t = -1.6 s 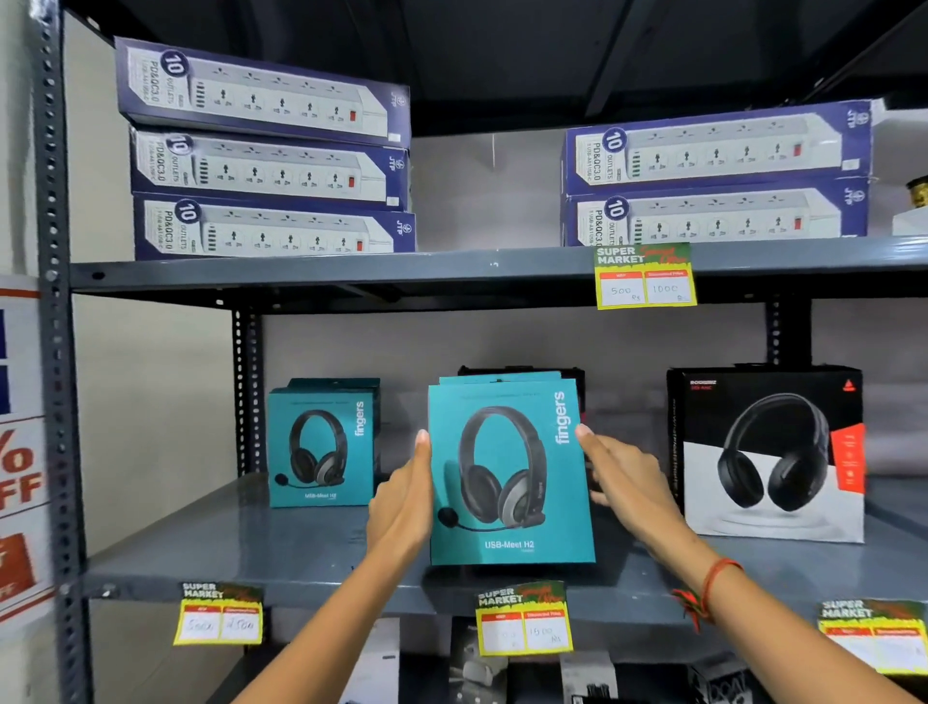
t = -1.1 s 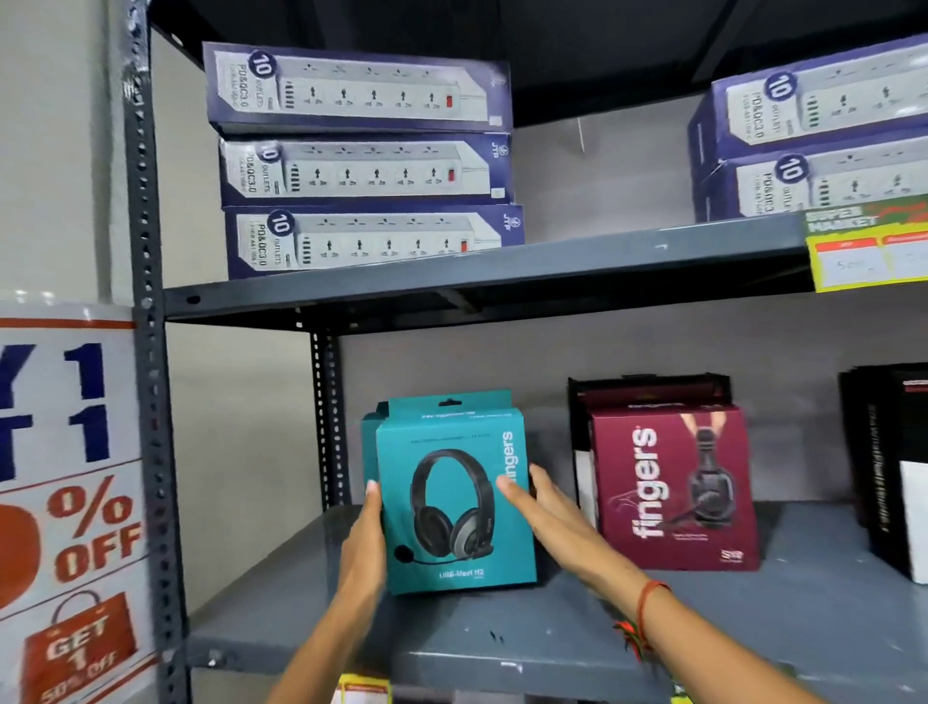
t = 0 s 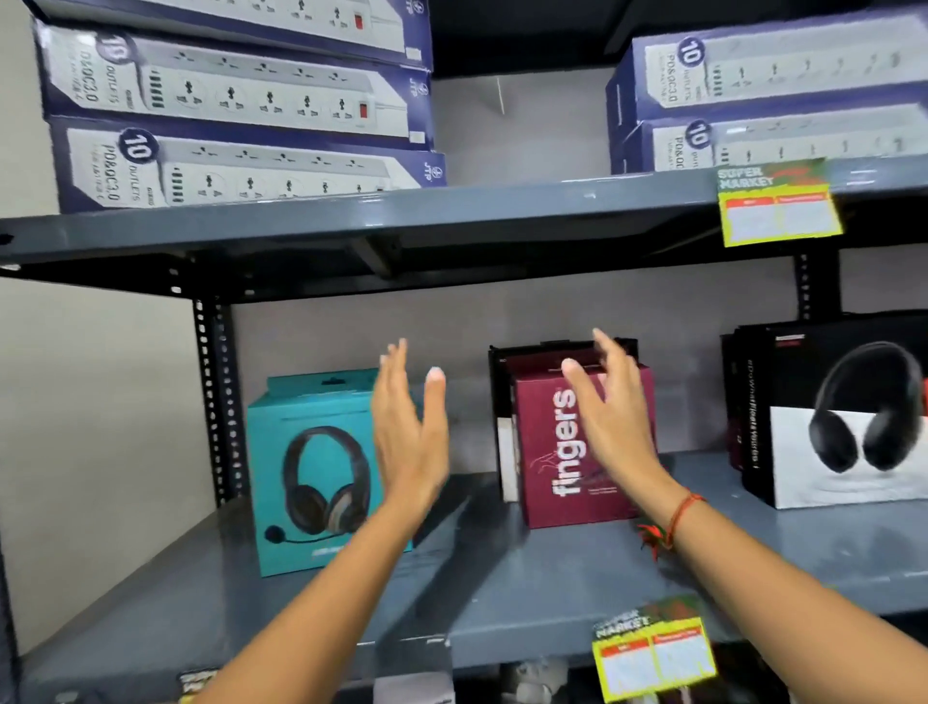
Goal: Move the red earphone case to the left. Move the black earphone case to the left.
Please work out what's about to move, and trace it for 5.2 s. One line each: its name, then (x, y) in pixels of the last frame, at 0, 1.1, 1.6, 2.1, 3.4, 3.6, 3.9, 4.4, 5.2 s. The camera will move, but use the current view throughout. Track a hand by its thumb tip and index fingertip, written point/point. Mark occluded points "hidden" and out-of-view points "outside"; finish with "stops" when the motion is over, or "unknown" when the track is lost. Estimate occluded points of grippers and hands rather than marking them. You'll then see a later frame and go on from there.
maroon headset box: (580, 443) (562, 440) (392, 495) (371, 501) stops
black and white headphone box: (844, 414) (844, 414) (844, 414) (844, 414) (891, 411) (868, 410) (727, 405) (592, 426) (580, 433)
left hand: (441, 376)/(411, 349) (482, 403)/(501, 446) (293, 486)/(311, 499) (479, 380)/(416, 332) (750, 365)/(734, 397) (719, 363)/(714, 397) (605, 383)/(587, 394) (492, 399)/(500, 403) (418, 303)/(372, 275)
right hand: (573, 367)/(601, 335) (658, 382)/(630, 411) (481, 449)/(475, 461) (570, 399)/(572, 369) outside outside (847, 373)/(803, 386) (673, 407)/(650, 412) (572, 373)/(568, 333)

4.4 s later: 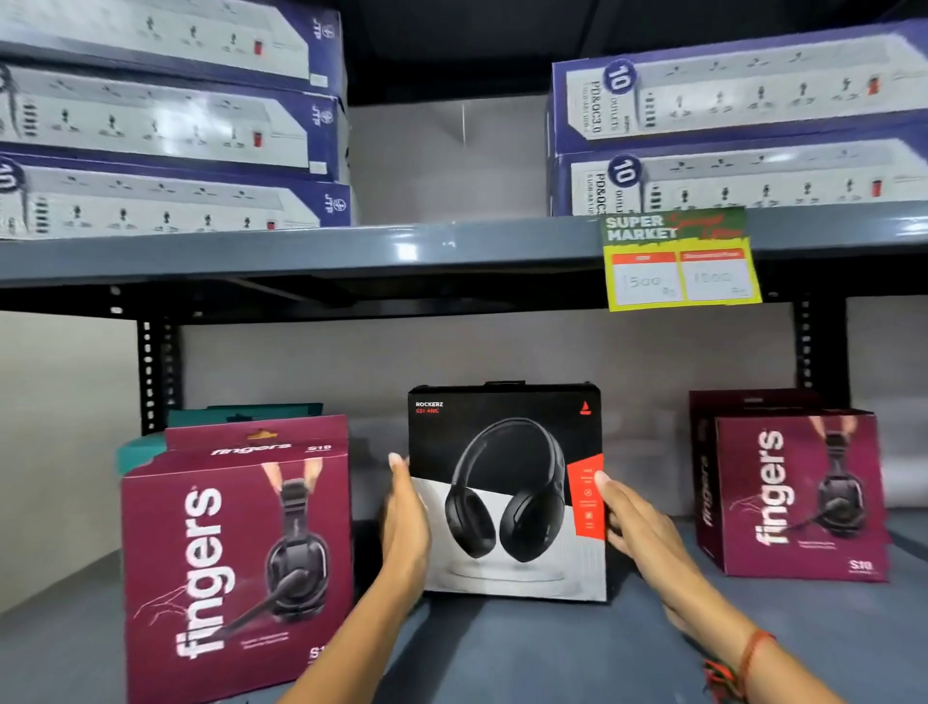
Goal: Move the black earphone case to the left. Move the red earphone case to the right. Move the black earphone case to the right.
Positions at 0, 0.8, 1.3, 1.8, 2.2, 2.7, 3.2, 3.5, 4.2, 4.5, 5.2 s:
maroon headset box: (236, 566) (236, 566) (283, 551) (435, 502) (618, 468) (882, 528) (856, 523) (844, 522) (884, 535) outside (704, 521)
left hand: (392, 454)/(417, 454) (215, 364)/(193, 325) (110, 552)/(179, 543) (275, 458)/(331, 481) (506, 441)/(564, 458) (761, 476)/(796, 496) (831, 528)/(756, 491) (860, 584)/(760, 508) (898, 600)/(780, 525) (879, 552)/(705, 473) (461, 536)/(383, 473)
right hand: (595, 482)/(577, 482) (435, 445)/(457, 392) (319, 541)/(365, 510) (508, 461)/(477, 490) (755, 451)/(702, 449) outside outside/(894, 495) (906, 563)/(858, 513) outside/(878, 534) outside (549, 519)/(582, 444)

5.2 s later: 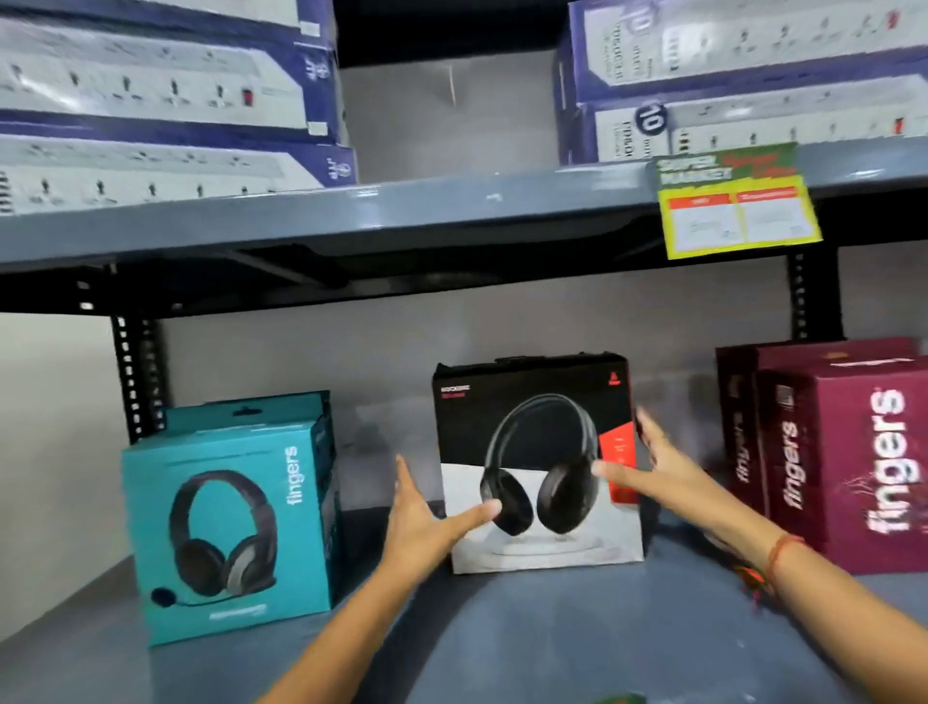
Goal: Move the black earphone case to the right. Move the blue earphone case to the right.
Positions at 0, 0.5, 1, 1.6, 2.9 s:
teal headset box: (229, 525) (229, 525) (229, 525) (229, 525) (305, 518)
left hand: (500, 509)/(405, 455) (509, 531)/(474, 481) (516, 547)/(474, 492) (355, 492)/(278, 416) (199, 594)/(221, 547)
right hand: (592, 483)/(605, 407) (580, 504)/(575, 461) (595, 517)/(590, 481) (499, 455)/(572, 341) (231, 576)/(292, 496)

